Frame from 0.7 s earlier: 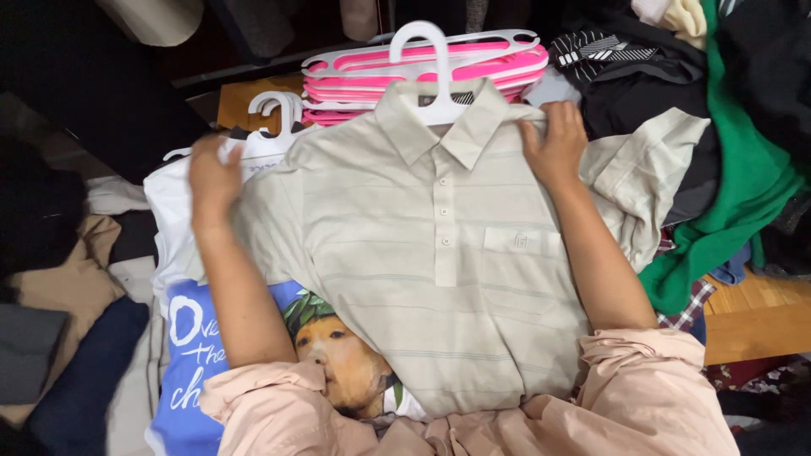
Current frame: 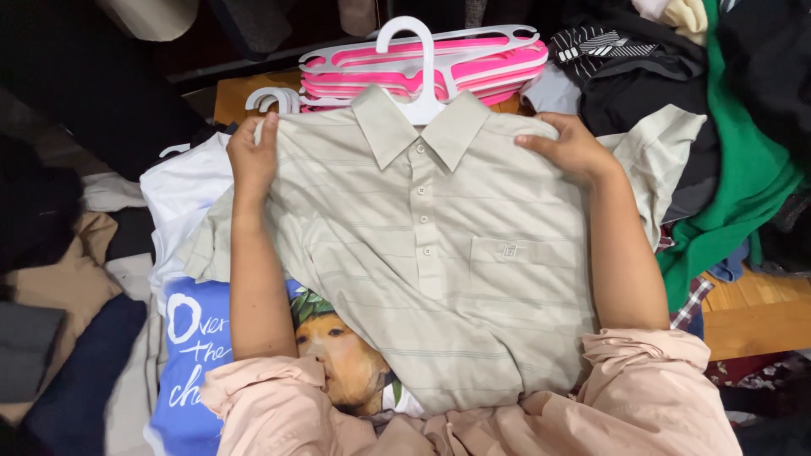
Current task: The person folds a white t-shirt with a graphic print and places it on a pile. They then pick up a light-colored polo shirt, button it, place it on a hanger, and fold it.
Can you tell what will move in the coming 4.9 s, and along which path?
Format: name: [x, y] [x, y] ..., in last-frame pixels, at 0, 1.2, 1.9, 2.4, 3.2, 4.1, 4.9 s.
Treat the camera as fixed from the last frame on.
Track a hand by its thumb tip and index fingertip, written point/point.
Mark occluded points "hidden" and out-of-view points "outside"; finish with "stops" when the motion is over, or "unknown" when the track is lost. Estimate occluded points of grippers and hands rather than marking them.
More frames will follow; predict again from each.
pale gray-green striped polo shirt: [431, 266] [295, 262] [312, 268] [302, 264] [366, 235] [369, 235] [236, 258]
white plastic hanger: [426, 96] [228, 126] [252, 133] [260, 136] stops
left hand: [271, 111]/[277, 124] outside [133, 179]/[123, 176] [152, 241]/[156, 263] [123, 163]/[100, 164] [267, 229]/[267, 221] outside
right hand: [519, 142]/[521, 130] [344, 151]/[370, 127] [337, 154]/[355, 137] [413, 253]/[444, 253] [450, 98]/[455, 91] [472, 191]/[485, 181] [463, 259]/[452, 235]

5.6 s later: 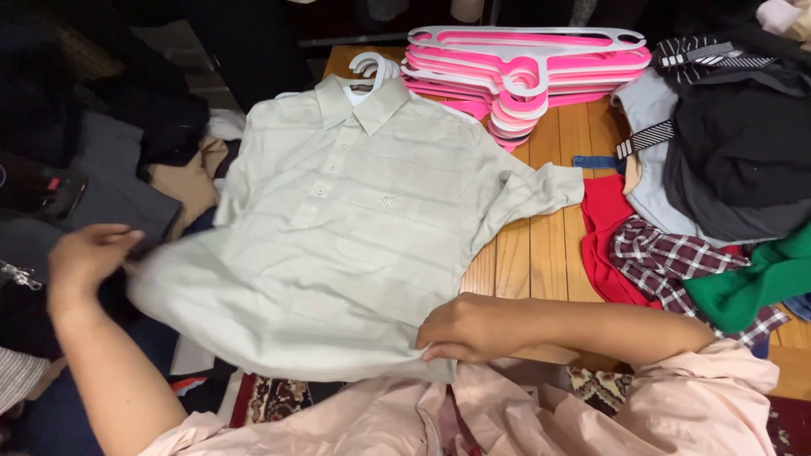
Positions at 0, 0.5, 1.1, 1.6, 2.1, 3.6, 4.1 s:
pale gray-green striped polo shirt: [342, 241] [365, 226] [350, 222] [350, 217] [353, 216] [351, 231] [349, 231]
left hand: [139, 236]/[128, 234] [365, 150]/[374, 132] [486, 171]/[495, 150] [551, 163]/[553, 146] [488, 112]/[500, 94] [348, 142]/[331, 120] [347, 135]/[330, 115]
right hand: [427, 363]/[420, 352] [466, 217]/[465, 212] [569, 229]/[558, 213] [571, 189]/[561, 156] [506, 138]/[506, 91] [386, 129]/[399, 111] [393, 128]/[402, 108]

